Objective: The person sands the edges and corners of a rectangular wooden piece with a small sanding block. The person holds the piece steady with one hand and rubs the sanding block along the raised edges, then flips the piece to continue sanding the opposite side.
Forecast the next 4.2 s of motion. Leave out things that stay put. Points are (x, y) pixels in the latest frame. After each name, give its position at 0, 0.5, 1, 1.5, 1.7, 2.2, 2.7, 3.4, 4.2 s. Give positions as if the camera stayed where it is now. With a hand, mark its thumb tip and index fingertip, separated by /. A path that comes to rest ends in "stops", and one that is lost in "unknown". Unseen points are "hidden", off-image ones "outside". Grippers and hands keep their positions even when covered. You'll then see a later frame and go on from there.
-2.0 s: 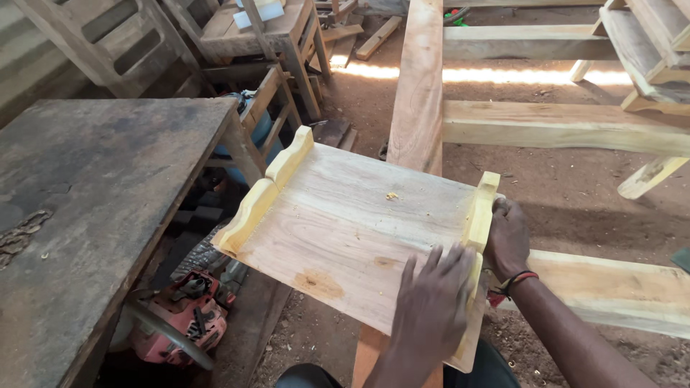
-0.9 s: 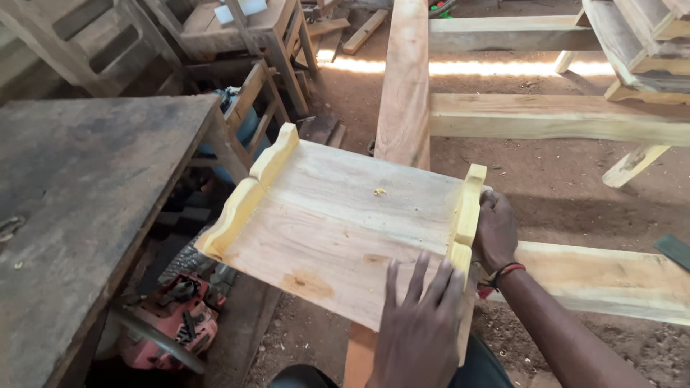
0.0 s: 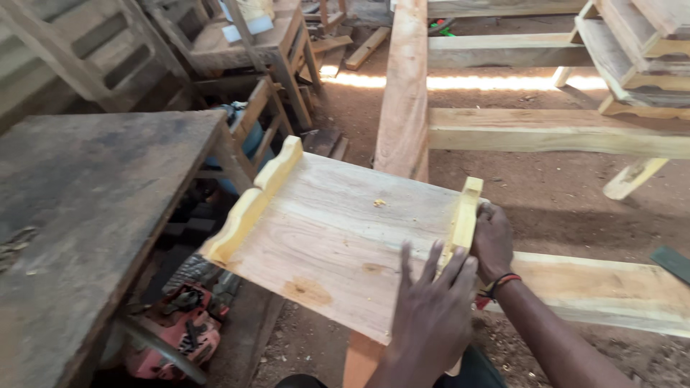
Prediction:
left hand: (466, 303)/(463, 265) (465, 303)/(465, 263) (461, 310)/(460, 276) (464, 323)/(461, 285) (469, 294)/(467, 260) (469, 305)/(467, 268) (473, 312)/(467, 278) (470, 290)/(465, 253) (458, 281)/(455, 253)

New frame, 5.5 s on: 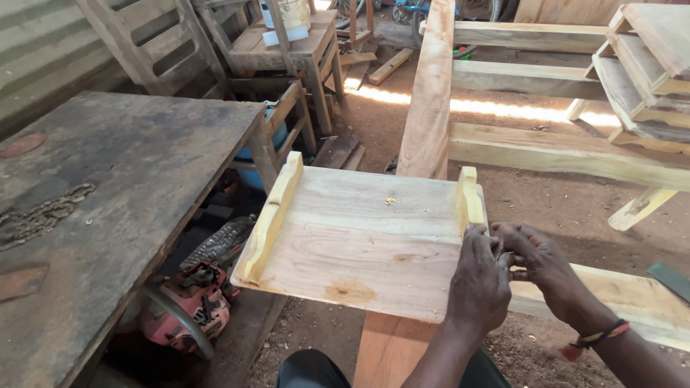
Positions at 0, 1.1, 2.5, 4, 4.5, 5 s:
small dark sanding block: (496, 247) (497, 270) (492, 276) (481, 269) (475, 255) (487, 265)
left hand: (505, 255)/(487, 233) (493, 331)/(464, 227) (496, 333)/(470, 230) (495, 337)/(471, 238) (496, 333)/(473, 237) (494, 327)/(464, 236)
right hand: (508, 233)/(493, 235) (507, 278)/(502, 270) (507, 276)/(512, 279) (491, 275)/(500, 275) (483, 267)/(491, 264) (488, 269)/(495, 268)

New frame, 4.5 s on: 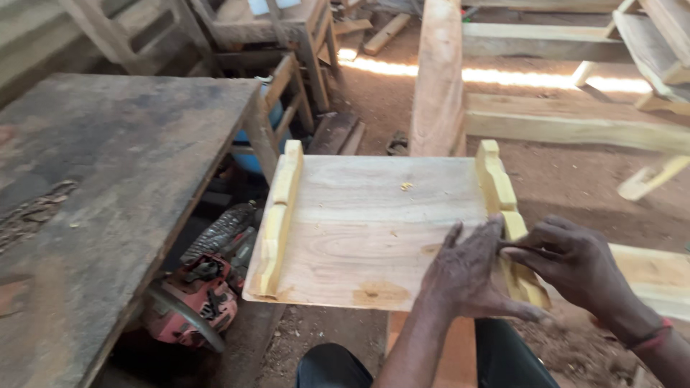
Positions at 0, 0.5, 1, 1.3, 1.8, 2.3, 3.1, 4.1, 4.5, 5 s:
small dark sanding block: (505, 247) (518, 258) (511, 259) (511, 256) (502, 247) (516, 258) (513, 254) (512, 257) (502, 242) (515, 252)

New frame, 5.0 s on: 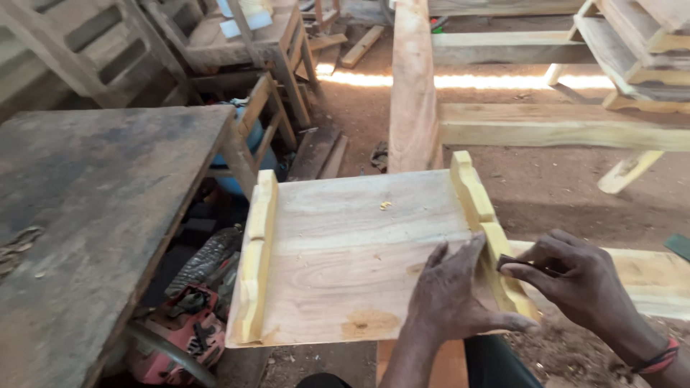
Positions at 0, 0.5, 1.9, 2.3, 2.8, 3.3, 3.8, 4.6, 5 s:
small dark sanding block: (506, 262) (495, 258) (509, 270) (502, 254) (514, 273) (507, 256) (496, 252) (517, 294) (520, 277)
left hand: (528, 335)/(476, 237) (531, 340)/(482, 240) (532, 341)/(481, 240) (534, 344)/(487, 245) (536, 342)/(484, 242) (533, 343)/(486, 252) (531, 343)/(479, 241) (531, 343)/(483, 239) (535, 335)/(488, 246)
right hand: (508, 268)/(520, 264) (504, 271)/(521, 268) (510, 273)/(528, 268) (513, 271)/(526, 263) (514, 275)/(534, 270) (529, 266)/(540, 264) (509, 261)/(521, 260) (527, 291)/(540, 291) (532, 272)/(543, 275)

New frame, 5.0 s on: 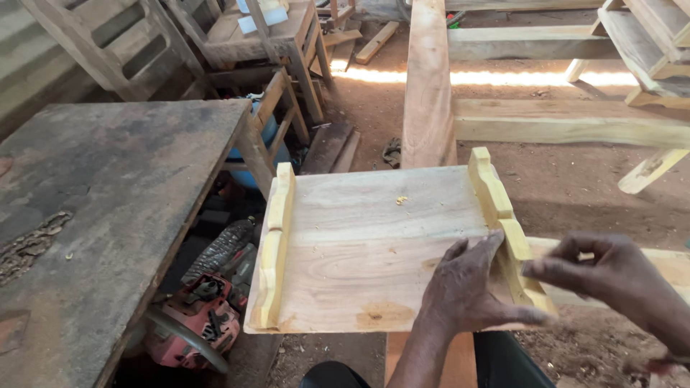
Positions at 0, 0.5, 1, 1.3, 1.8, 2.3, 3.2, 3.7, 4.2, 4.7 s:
wooden board with two scalloped yellow rails: (390, 244) (385, 243) (383, 243) (384, 244) (390, 232) (392, 218) (391, 213) (395, 216) (388, 215) (394, 219)
small dark sanding block: (527, 268) (482, 257) (474, 249) (474, 259) (461, 270) (480, 281) (498, 290) (499, 295) (496, 275) (498, 290)
left hand: (542, 324)/(496, 237) (482, 241)/(478, 244) (487, 255)/(481, 237) (483, 266)/(484, 239) (460, 279)/(460, 255) (482, 290)/(486, 268) (496, 305)/(494, 279) (501, 309)/(495, 280) (497, 289)/(493, 270) (500, 304)/(495, 274)
right hand: (539, 263)/(550, 267) (517, 242)/(504, 222) (523, 219)/(506, 209) (521, 254)/(504, 238) (517, 271)/(500, 270) (512, 240)/(498, 232) (513, 239)/(495, 245) (513, 239)/(497, 245) (507, 245)/(493, 251) (510, 242)/(495, 250)

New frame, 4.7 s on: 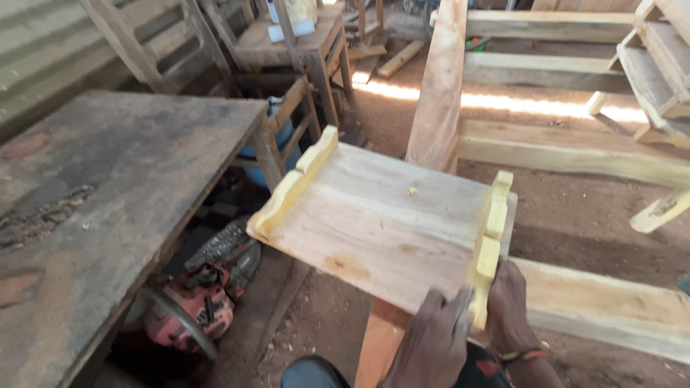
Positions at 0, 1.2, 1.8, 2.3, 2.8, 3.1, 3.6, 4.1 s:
small dark sanding block: (469, 299) (467, 281) (471, 283) (468, 299) (471, 279) (471, 279) (470, 294) (469, 282)
left hand: (468, 311)/(469, 284) (469, 298)/(467, 273) (467, 296)/(469, 270) (464, 305)/(467, 279) (470, 294)/(470, 267) (469, 295)/(468, 269) (467, 300)/(471, 280) (467, 297)/(469, 274)

